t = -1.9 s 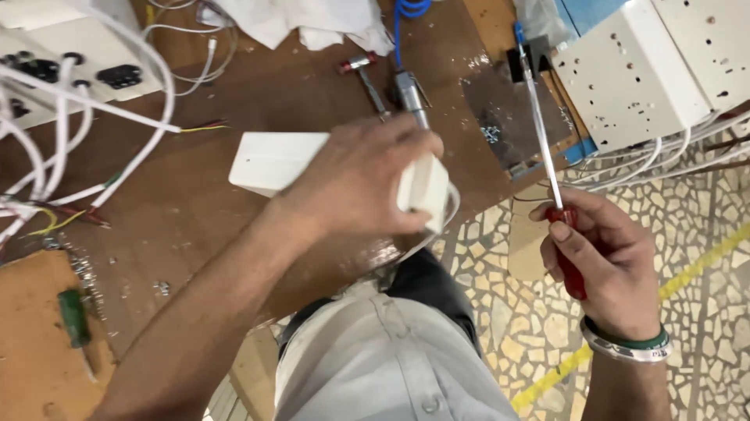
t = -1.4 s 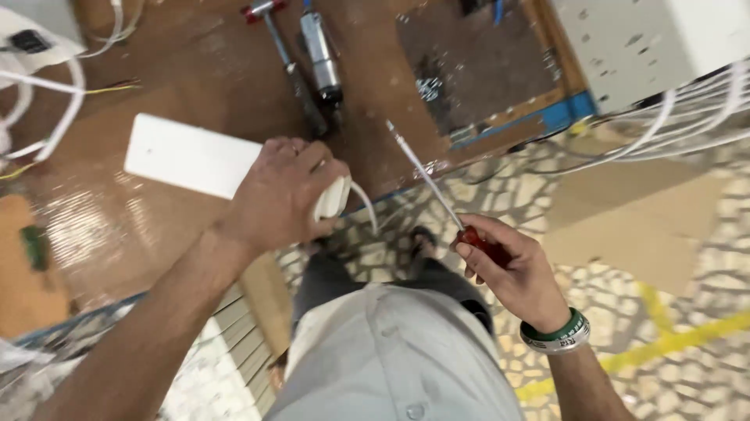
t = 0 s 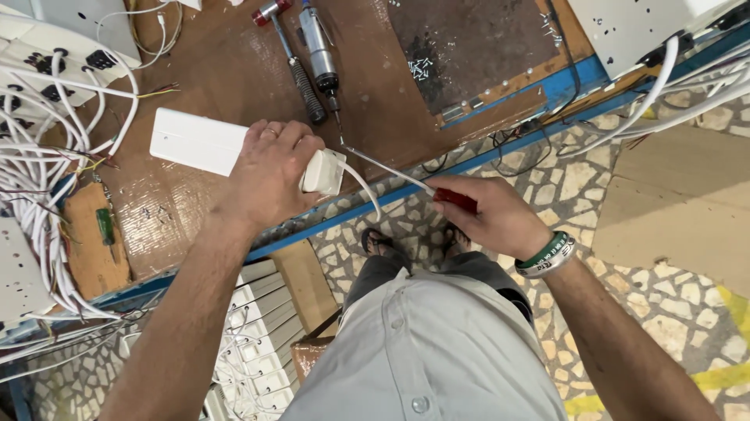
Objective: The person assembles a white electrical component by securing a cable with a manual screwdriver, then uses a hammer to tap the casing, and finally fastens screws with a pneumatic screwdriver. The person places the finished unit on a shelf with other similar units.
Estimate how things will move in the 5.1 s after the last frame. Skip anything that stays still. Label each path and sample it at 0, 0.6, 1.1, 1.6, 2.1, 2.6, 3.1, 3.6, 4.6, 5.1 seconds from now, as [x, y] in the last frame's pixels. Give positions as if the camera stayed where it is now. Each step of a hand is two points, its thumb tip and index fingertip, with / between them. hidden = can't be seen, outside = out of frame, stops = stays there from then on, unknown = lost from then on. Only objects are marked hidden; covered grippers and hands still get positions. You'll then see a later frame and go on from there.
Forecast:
long white electrical box with cable: [232, 150] [187, 177] stops
red-handled screwdriver: [420, 185] [462, 171] [487, 205] [478, 199] [420, 169] [380, 181] [404, 247] [403, 243] [389, 224] [395, 223]
small white plastic terminal cover: [321, 172] [293, 211] [368, 193] [389, 183] [396, 230] [353, 224] [302, 202] [308, 206] [314, 194] [317, 200]
left hand: [316, 202]/[318, 149] [270, 244]/[311, 172] [389, 146]/[400, 139] [380, 127]/[393, 120] [386, 232]/[379, 174] [339, 235]/[339, 218] [312, 210]/[292, 190] [315, 215]/[300, 195] [313, 212]/[305, 205] [311, 219]/[302, 186]
right hand: [444, 205]/[428, 181] [482, 210]/[471, 176] [511, 250]/[499, 204] [501, 249]/[490, 208] [417, 225]/[428, 188] [384, 222]/[391, 194] [427, 285]/[417, 256] [427, 276]/[414, 250] [413, 251]/[402, 228] [422, 250]/[408, 227]

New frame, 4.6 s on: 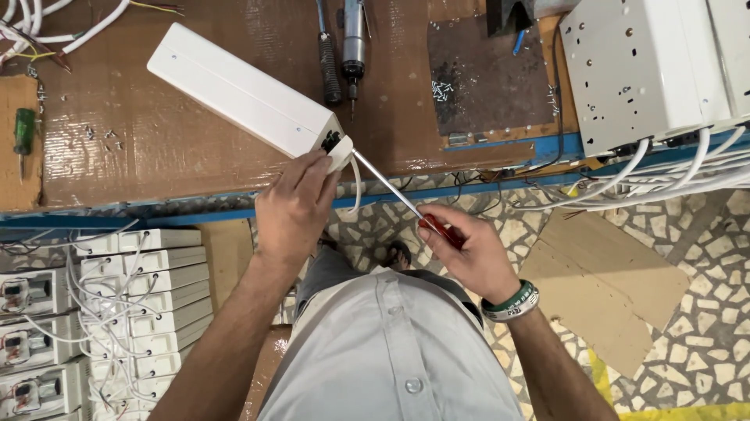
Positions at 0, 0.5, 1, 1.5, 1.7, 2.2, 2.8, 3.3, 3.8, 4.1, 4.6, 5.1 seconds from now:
long white electrical box with cable: [246, 94] [246, 94] [244, 102] [239, 102] [239, 106] [240, 107] [242, 105] [245, 105] [246, 110] [247, 116] [260, 109] [242, 109]
red-handled screwdriver: [408, 201] [413, 203] [413, 202] [413, 203] [411, 202] [411, 202] [412, 201] [416, 199] [420, 208] [420, 211] [439, 205] [427, 203]
small white plastic terminal cover: [337, 154] [341, 160] [346, 159] [341, 163] [337, 165] [336, 166] [337, 167] [340, 164] [342, 170] [346, 177] [357, 169] [342, 171]
left hand: [331, 172]/[326, 163] [325, 179]/[333, 142] [320, 183]/[342, 100] [315, 183]/[353, 112] [308, 185]/[352, 116] [304, 188]/[352, 118] [306, 187]/[353, 118] [326, 196]/[345, 138] [329, 189]/[342, 149] [336, 195]/[347, 150] [345, 191]/[358, 144] [330, 192]/[342, 145]
right hand: [424, 232]/[419, 209] [432, 233]/[424, 209] [430, 232]/[424, 207] [431, 229]/[424, 205] [430, 229]/[422, 206] [431, 227]/[420, 205] [432, 226]/[423, 204] [435, 227]/[448, 208] [437, 241]/[451, 230] [448, 238]/[449, 238] [465, 225]/[459, 222] [440, 239]/[461, 216]

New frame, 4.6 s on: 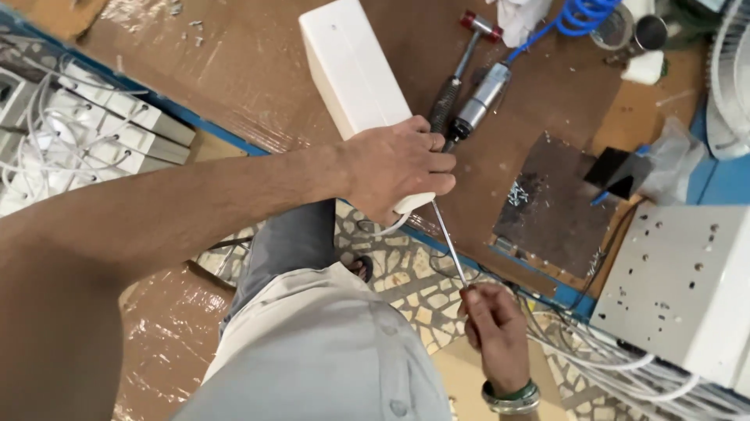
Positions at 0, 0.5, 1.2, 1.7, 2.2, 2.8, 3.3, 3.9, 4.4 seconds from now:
long white electrical box with cable: [363, 94] [336, 81] [354, 100] [343, 88] [336, 73] [350, 86] [324, 60] stops
red-handled screwdriver: [458, 267] [449, 259] [462, 264] [465, 256] [463, 246] [475, 271] [412, 257] [494, 376] [543, 250]
small white plastic terminal cover: [414, 201] [399, 194] [413, 198] [413, 192] [408, 184] [409, 202] [406, 158] stops
left hand: [390, 213]/[434, 183] [376, 208]/[418, 175] [394, 202]/[430, 175] [392, 199]/[429, 169] [384, 200]/[427, 166] [384, 215]/[444, 176] [326, 252]/[340, 241] [497, 166]/[496, 160] [485, 153]/[483, 155]
right hand: [475, 297]/[468, 291] [446, 298]/[474, 287] [466, 291]/[484, 283] [475, 286]/[477, 281] [477, 274]/[476, 275] [454, 298]/[457, 295] [394, 264]/[392, 289] [461, 364]/[442, 380] [515, 273]/[520, 296]

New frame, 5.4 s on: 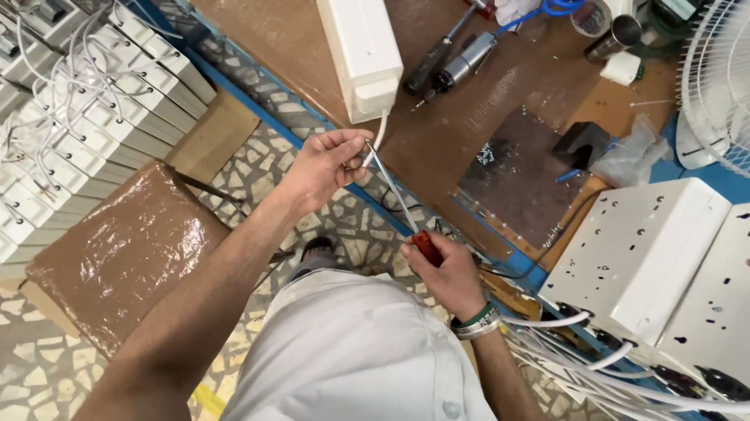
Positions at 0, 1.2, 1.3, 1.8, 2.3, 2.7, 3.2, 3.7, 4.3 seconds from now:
red-handled screwdriver: [405, 210] [326, 180] [324, 183] [335, 183] [341, 177] [361, 187] [362, 182] [370, 173] [371, 175]
small white plastic terminal cover: [376, 95] [376, 95] [376, 95] [376, 95] [376, 95] [333, 89] [356, 94] [354, 95] [352, 89]
left hand: [361, 141]/[370, 137] [313, 108]/[324, 114] [312, 112]/[324, 116] [313, 109]/[323, 110] [322, 114]/[330, 116] [315, 82]/[341, 107] [353, 78]/[363, 103] [344, 75]/[359, 104] [340, 69]/[356, 102]
right hand: [406, 247]/[407, 245] [325, 218]/[334, 196] [323, 212]/[329, 195] [337, 208]/[339, 192] [341, 197]/[345, 189] [364, 203]/[366, 195] [362, 183]/[363, 178] [372, 183]/[373, 175] [370, 185]/[375, 180]

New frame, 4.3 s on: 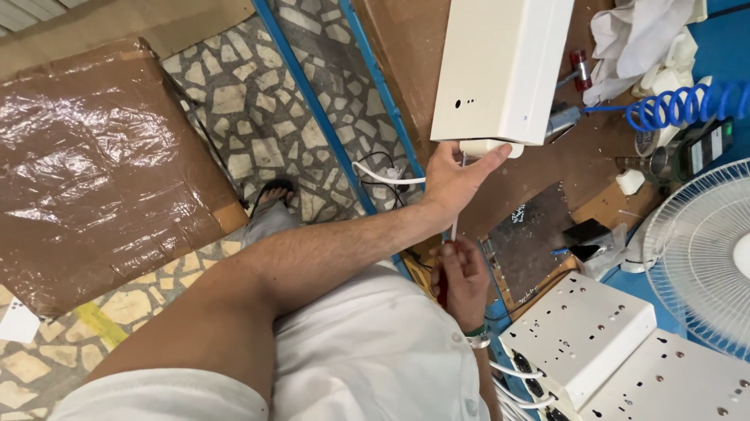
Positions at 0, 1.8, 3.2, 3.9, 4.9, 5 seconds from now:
long white electrical box with cable: [498, 64] [536, 74] [581, 22] [568, 43] [554, 36] [561, 33]
red-handled screwdriver: [452, 234] [464, 224] [462, 222] [469, 218] [473, 212] [467, 213]
small white plastic terminal cover: [489, 149] [554, 173] hidden hidden [553, 150] [553, 151]
left hand: [514, 148]/[474, 152] [596, 133]/[571, 130] [569, 143]/[555, 141] [563, 135]/[560, 139] [567, 129]/[561, 127] [569, 129]/[565, 128]
right hand: [452, 249]/[451, 237] [471, 248]/[458, 247] [463, 247]/[453, 246] [454, 248]/[467, 247] [464, 235]/[477, 242] [470, 234]/[459, 240]

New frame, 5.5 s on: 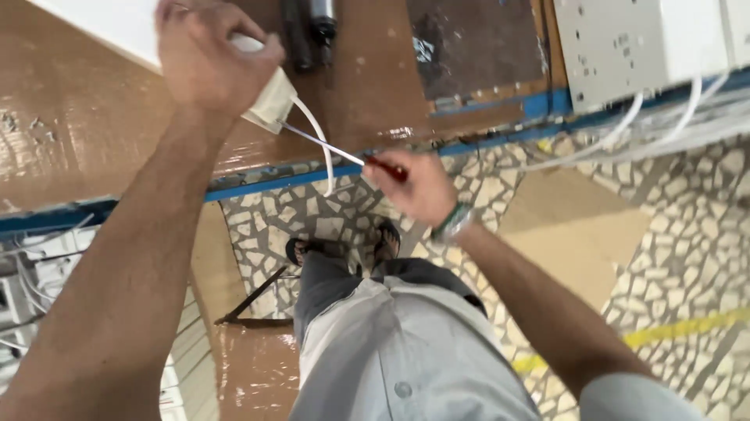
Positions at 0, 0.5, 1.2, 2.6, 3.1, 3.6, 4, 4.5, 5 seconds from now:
long white electrical box with cable: [141, 29] [134, 38] [137, 25] [129, 31] [142, 38] [150, 58] [154, 67] [164, 73] [155, 58]
red-handled screwdriver: [352, 158] [351, 148] [348, 155] [351, 156] [345, 168] [346, 172] [341, 177] [341, 170] [360, 143]
small white plastic terminal cover: [270, 97] [262, 96] [264, 100] [262, 102] [272, 107] [264, 107] [262, 115] [264, 110] [254, 107]
left hand: [266, 33]/[264, 45] [252, 31]/[251, 47] [252, 39]/[246, 48] [252, 43]/[241, 48] [266, 39]/[260, 50] [262, 44]/[254, 56] [262, 47]/[252, 51] [266, 45]/[254, 46] [254, 61]/[243, 52]
right hand: [370, 171]/[371, 169] [362, 150]/[366, 161] [366, 177]/[374, 163] [367, 168]/[375, 161] [366, 183]/[362, 177] [367, 185]/[363, 190] [364, 183]/[359, 184] [359, 184]/[361, 175] [373, 172]/[376, 155]

